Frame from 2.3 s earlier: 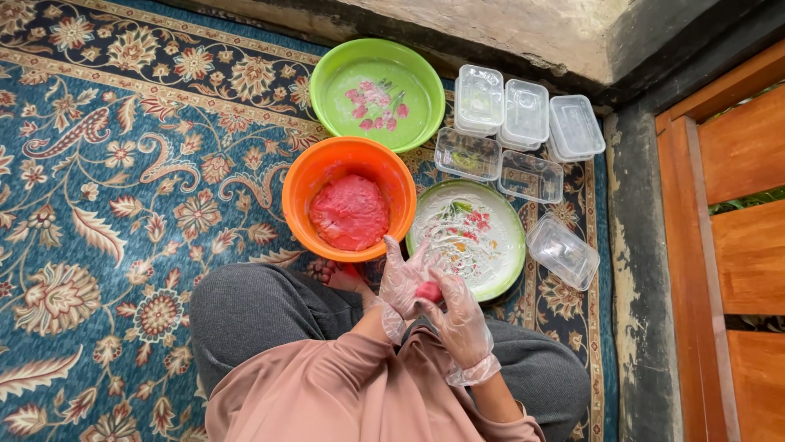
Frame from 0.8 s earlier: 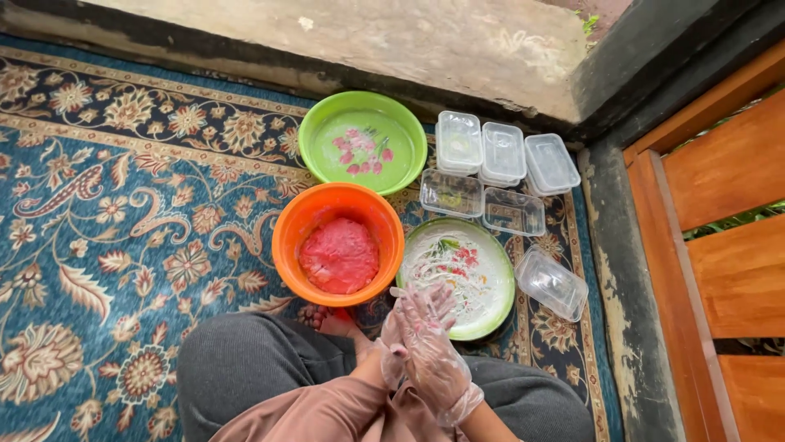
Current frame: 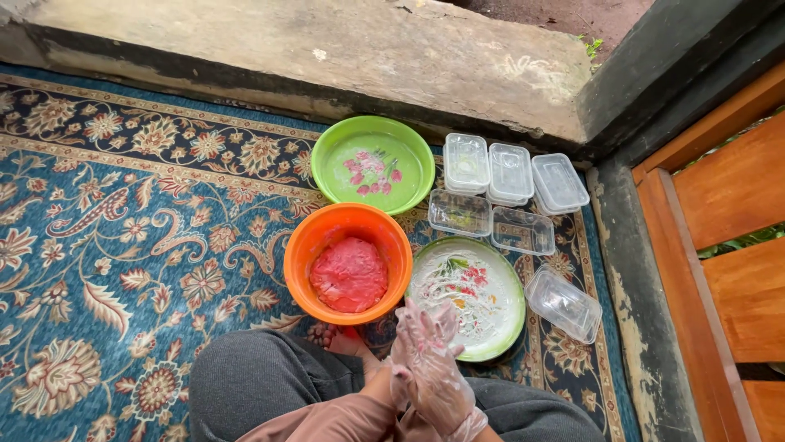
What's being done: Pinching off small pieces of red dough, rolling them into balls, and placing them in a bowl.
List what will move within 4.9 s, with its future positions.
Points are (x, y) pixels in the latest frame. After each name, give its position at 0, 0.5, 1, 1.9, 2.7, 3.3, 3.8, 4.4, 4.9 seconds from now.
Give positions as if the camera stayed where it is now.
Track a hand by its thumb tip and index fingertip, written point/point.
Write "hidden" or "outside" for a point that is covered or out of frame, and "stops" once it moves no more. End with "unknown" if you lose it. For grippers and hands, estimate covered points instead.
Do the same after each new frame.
small red dough ball: hidden (421, 337) hidden hidden (414, 334) (421, 325) (411, 327) (410, 330) (451, 299)
left hand: (403, 371)/(401, 324) (376, 288)/(427, 281) (448, 352)/(431, 303) (396, 303)/(405, 284) (376, 285)/(424, 281) (399, 300)/(442, 291) (381, 280)/(426, 276) (382, 291)/(430, 298) (363, 280)/(397, 276)
right hand: (398, 366)/(402, 322) (410, 374)/(428, 321) (394, 361)/(403, 312) (385, 375)/(391, 326) (394, 388)/(416, 329) (408, 340)/(425, 294) (396, 376)/(416, 319) (417, 337)/(406, 312) (446, 305)/(443, 291)

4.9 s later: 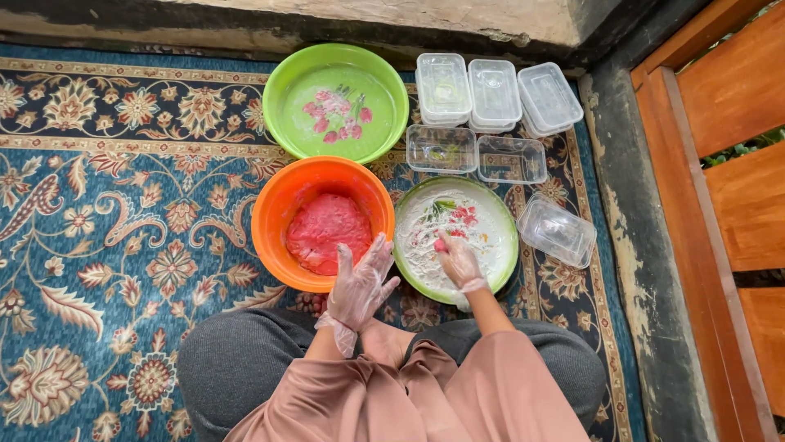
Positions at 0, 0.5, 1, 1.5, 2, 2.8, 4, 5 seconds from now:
small red dough ball: (440, 246) (425, 245) (428, 248) (427, 248) (424, 243) hidden hidden hidden
left hand: (339, 246)/(378, 234) (348, 246)/(391, 238) (352, 251)/(395, 244) (348, 252)/(393, 245) (347, 252)/(392, 245) (347, 252)/(392, 244) (343, 250)/(389, 242) (330, 220)/(362, 204)
right hand: (435, 253)/(431, 238) (429, 249)/(420, 242) (430, 280)/(455, 263) (438, 259)/(435, 253) (428, 232)/(427, 218) (420, 253)/(418, 245) (423, 258)/(427, 249) (443, 226)/(445, 208)

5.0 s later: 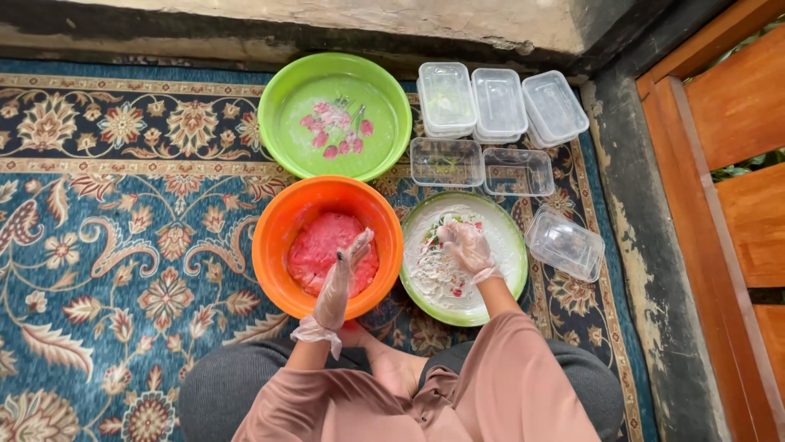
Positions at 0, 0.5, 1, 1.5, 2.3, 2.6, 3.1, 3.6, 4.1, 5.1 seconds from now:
small red dough ball: hidden hidden hidden (424, 175) (371, 164) stops
left hand: (334, 248)/(366, 227) (338, 243)/(366, 228) (350, 250)/(368, 233) (348, 242)/(364, 225) (327, 232)/(351, 216) (310, 233)/(340, 213) (297, 237)/(317, 217) (301, 240)/(312, 223) (324, 243)/(318, 229) (361, 279)/(336, 228)
right hand: (447, 243)/(448, 223) (436, 240)/(430, 220) (446, 235)/(442, 219) (427, 171)/(430, 167) (369, 162)/(376, 163) (422, 179)/(426, 175) (463, 269)/(451, 260) (356, 268)/(343, 224) (351, 245)/(349, 239) (344, 244)/(351, 244)

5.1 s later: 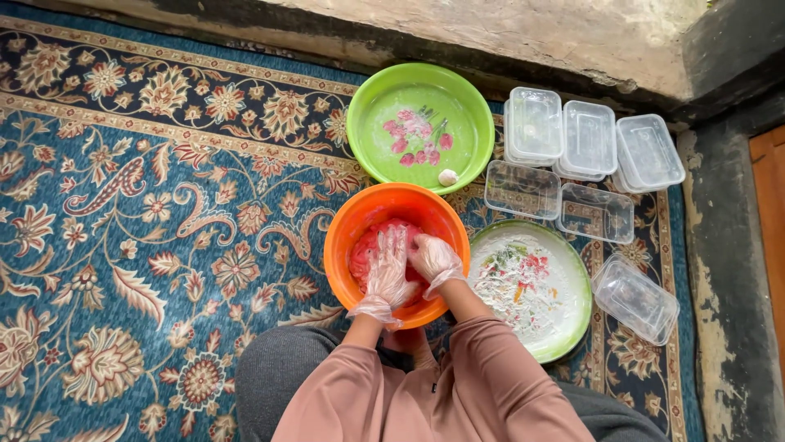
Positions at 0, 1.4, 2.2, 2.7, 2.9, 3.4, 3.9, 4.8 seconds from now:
small piece of red dough: hidden hidden (419, 259) (419, 263) (419, 266) (430, 272) (470, 260) (466, 295)
left hand: (416, 287)/(403, 232) (424, 250)/(412, 225) (428, 239)/(404, 216) (427, 256)/(423, 234) (427, 255)/(427, 237) (423, 258)/(426, 240) (432, 275)/(416, 223) (479, 300)/(477, 289)
right hand: (406, 249)/(411, 250) (411, 252)/(420, 264) (417, 268)/(413, 261) (415, 270)/(412, 261) (419, 277)/(415, 266) (430, 285)/(433, 273) (480, 259)/(474, 247) (464, 320)/(468, 285)

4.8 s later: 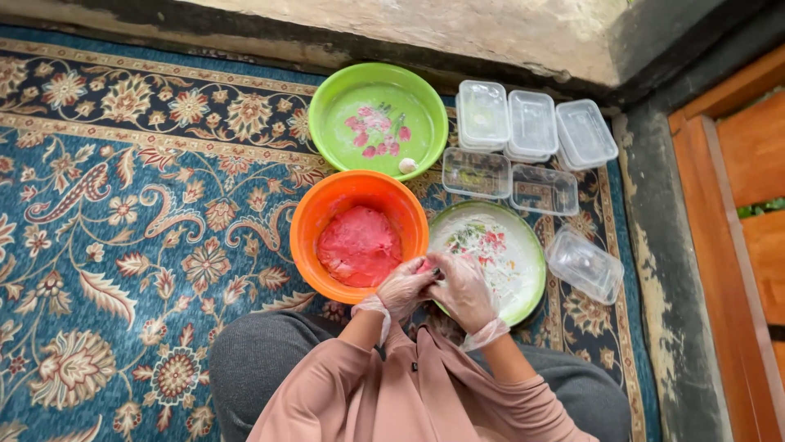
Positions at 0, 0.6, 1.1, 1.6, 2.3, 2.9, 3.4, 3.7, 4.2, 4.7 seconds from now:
small piece of red dough: (428, 266) (452, 296) (434, 303) (452, 297) (450, 301) (459, 303) (459, 292) (446, 290) (450, 300) (451, 316)
left hand: (441, 272)/(439, 262) (457, 280)/(466, 285) (417, 265)/(445, 274) (457, 294)/(458, 292) (454, 304)/(452, 297) (429, 300)/(431, 297) (452, 306)/(451, 297) (462, 300)/(459, 288) (449, 299)/(454, 298) (439, 309)/(445, 312)
right hand: (426, 288)/(427, 254) (479, 293)/(475, 269) (439, 312)/(437, 289) (455, 311)/(448, 288) (457, 312)/(448, 300) (492, 303)/(488, 291) (475, 307)/(470, 283) (448, 329)/(448, 289) (465, 312)/(470, 276) (463, 317)/(460, 303)

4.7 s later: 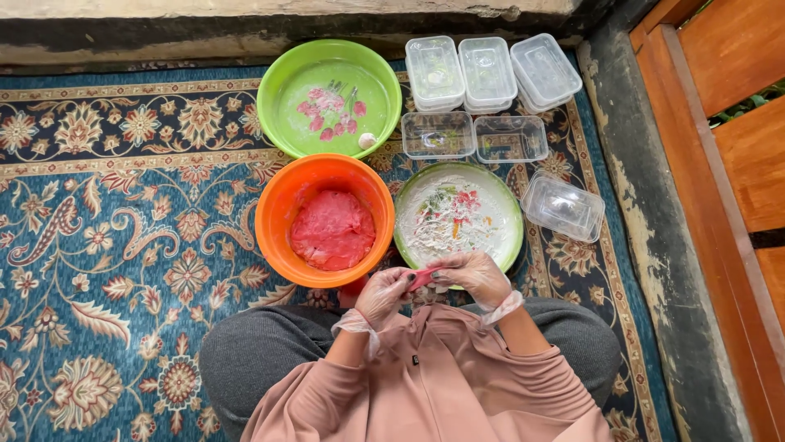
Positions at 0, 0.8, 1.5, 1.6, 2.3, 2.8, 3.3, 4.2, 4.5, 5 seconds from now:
small piece of red dough: (423, 277) (427, 262) (423, 264) (420, 270) (426, 283) (428, 259) (418, 261) (426, 280) (430, 277) (427, 261)
left hand: (413, 272)/(420, 274) (414, 264)/(424, 265) (425, 269)/(426, 273) (424, 272)/(426, 277) (402, 287)/(408, 289) (421, 269)/(428, 258) (424, 265)/(423, 257) (415, 283)/(416, 286) (403, 285)/(406, 288) (429, 270)/(433, 262)
right hand: (433, 275)/(428, 262) (448, 267)/(435, 250) (420, 276)/(422, 234) (418, 280)/(413, 256) (455, 279)/(453, 266) (434, 273)/(430, 246) (438, 272)/(429, 247) (447, 275)/(442, 263) (464, 273)/(458, 259) (449, 283)/(433, 261)

